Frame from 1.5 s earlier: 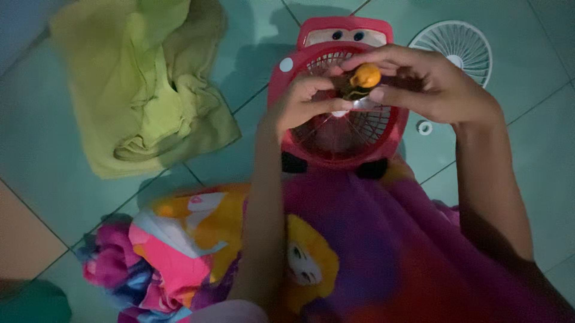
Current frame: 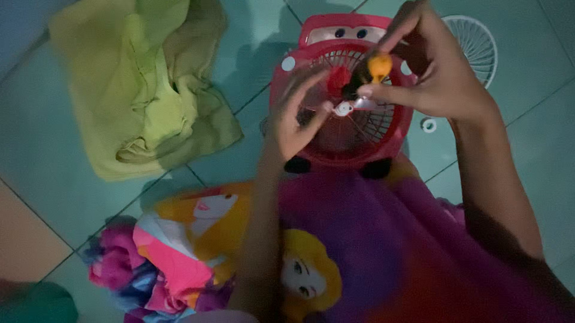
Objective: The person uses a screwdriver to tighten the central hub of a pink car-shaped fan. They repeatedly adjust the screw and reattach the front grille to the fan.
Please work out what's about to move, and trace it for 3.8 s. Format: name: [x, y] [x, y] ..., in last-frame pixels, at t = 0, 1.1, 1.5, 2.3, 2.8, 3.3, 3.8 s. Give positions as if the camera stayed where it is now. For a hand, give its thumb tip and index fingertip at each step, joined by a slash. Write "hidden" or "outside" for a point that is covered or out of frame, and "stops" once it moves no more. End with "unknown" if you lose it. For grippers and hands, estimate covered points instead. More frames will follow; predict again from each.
black and orange screwdriver: [370, 74] [350, 95] [346, 100] [345, 85] [346, 99] [345, 93] [358, 89]
left hand: [328, 107]/[323, 75] [284, 91]/[267, 64] [284, 94]/[267, 66] [298, 93]/[268, 63] [308, 96]/[268, 65] [308, 96]/[269, 65] [285, 92]/[271, 64]
right hand: [364, 96]/[379, 55] [355, 107]/[374, 96] [342, 105]/[360, 90] [346, 105]/[348, 48] [351, 93]/[394, 96] [351, 109]/[374, 73] [363, 111]/[385, 63]

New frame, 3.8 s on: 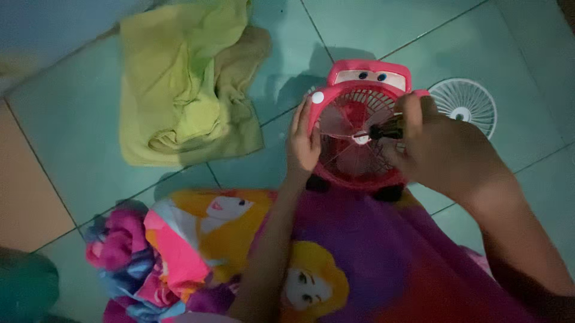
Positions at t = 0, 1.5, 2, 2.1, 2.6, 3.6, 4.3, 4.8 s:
black and orange screwdriver: [388, 129] [366, 130] [359, 130] [364, 127] [374, 130] [378, 114] [382, 120] [374, 124]
left hand: [316, 122]/[308, 96] [319, 131]/[300, 110] [321, 123]/[302, 107] [324, 125]/[305, 107] [322, 128]/[303, 119] [323, 126]/[296, 114] [324, 129]/[300, 112] [324, 128]/[301, 111]
right hand: [390, 148]/[414, 112] [381, 143]/[374, 109] [365, 134]/[391, 124] [361, 127]/[383, 108] [385, 142]/[374, 114] [394, 122]/[400, 86] [390, 133]/[394, 94] [379, 111]/[402, 98]

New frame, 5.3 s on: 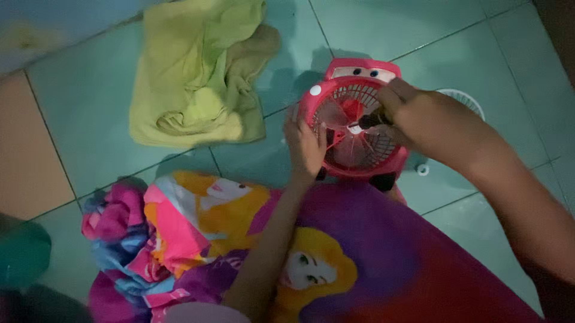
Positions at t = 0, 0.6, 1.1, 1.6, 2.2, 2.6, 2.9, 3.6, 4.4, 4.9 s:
black and orange screwdriver: [374, 119] [376, 119] [370, 121] [371, 124] [374, 117] [370, 122] [372, 120] [381, 120] [296, 149] [400, 80]
left hand: [323, 124]/[301, 105] [323, 122]/[302, 105] [324, 122]/[302, 105] [322, 121]/[303, 105] [323, 120]/[302, 107] [322, 125]/[305, 109] [322, 122]/[302, 107] [323, 123]/[301, 106] [341, 141]/[330, 112] [347, 131]/[333, 100]
right hand: [383, 129]/[392, 106] [376, 133]/[385, 94] [369, 109]/[397, 113] [384, 145]/[381, 103] [377, 131]/[378, 103] [370, 117]/[400, 106] [372, 135]/[376, 98] [382, 134]/[391, 91] [338, 148]/[317, 139] [386, 119]/[386, 100]

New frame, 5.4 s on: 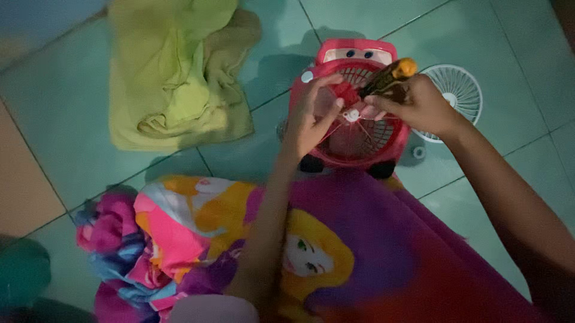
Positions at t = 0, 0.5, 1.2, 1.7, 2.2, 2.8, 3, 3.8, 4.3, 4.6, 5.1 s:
black and orange screwdriver: [385, 79] [383, 83] [377, 84] [368, 75] [364, 95] [375, 110] [387, 109] [370, 100] [367, 104] stops
left hand: [340, 102]/[338, 79] [366, 89]/[374, 60] [401, 98]/[401, 67] [369, 90]/[353, 43] [376, 109]/[353, 81] [369, 125]/[361, 86] [316, 103]/[291, 78] [306, 113]/[295, 93] [305, 108]/[296, 87] [306, 107]/[278, 94] [305, 109]/[285, 93]
right hand: [371, 102]/[365, 94] [371, 108]/[377, 103] [370, 116]/[371, 105] [393, 90]/[376, 59] [363, 104]/[372, 79] [382, 125]/[367, 99] [379, 123]/[376, 103] [366, 114]/[367, 89] [380, 112]/[382, 68] [362, 113]/[388, 97] [383, 110]/[384, 88]

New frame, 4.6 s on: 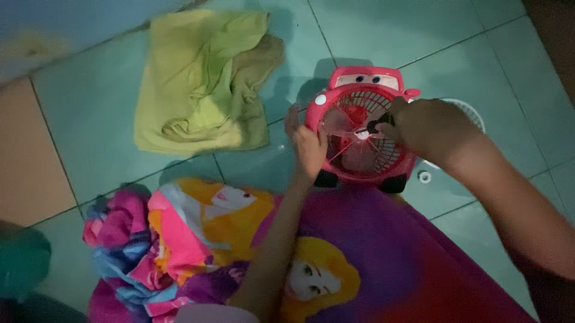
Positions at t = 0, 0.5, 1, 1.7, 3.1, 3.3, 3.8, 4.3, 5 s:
left hand: [321, 124]/[296, 110] [321, 125]/[303, 109] [319, 126]/[310, 107] [319, 128]/[304, 111] [318, 128]/[317, 115] [317, 127]/[302, 110] [317, 129]/[307, 113] [321, 128]/[313, 107] [322, 138]/[312, 108]
right hand: [378, 131]/[403, 119] [398, 130]/[401, 110] [386, 124]/[398, 112] [378, 138]/[393, 108] [402, 131]/[390, 106] [402, 128]/[396, 104] [381, 127]/[396, 112] [394, 125]/[400, 107] [380, 115]/[386, 103]

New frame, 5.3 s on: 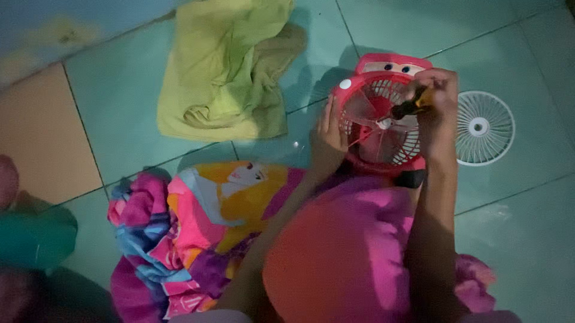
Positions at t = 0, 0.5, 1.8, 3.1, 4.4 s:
black and orange screwdriver: [410, 107] [408, 100] [396, 105] [413, 113] [303, 157]
left hand: [342, 123]/[333, 95] [333, 128]/[330, 94] [352, 119]/[343, 83] [339, 118]/[338, 100] [297, 154]/[304, 143]
right hand: [425, 89]/[420, 77] [396, 95]/[426, 85] [385, 106]/[411, 94] [416, 112]/[440, 109] [353, 145]/[361, 139]

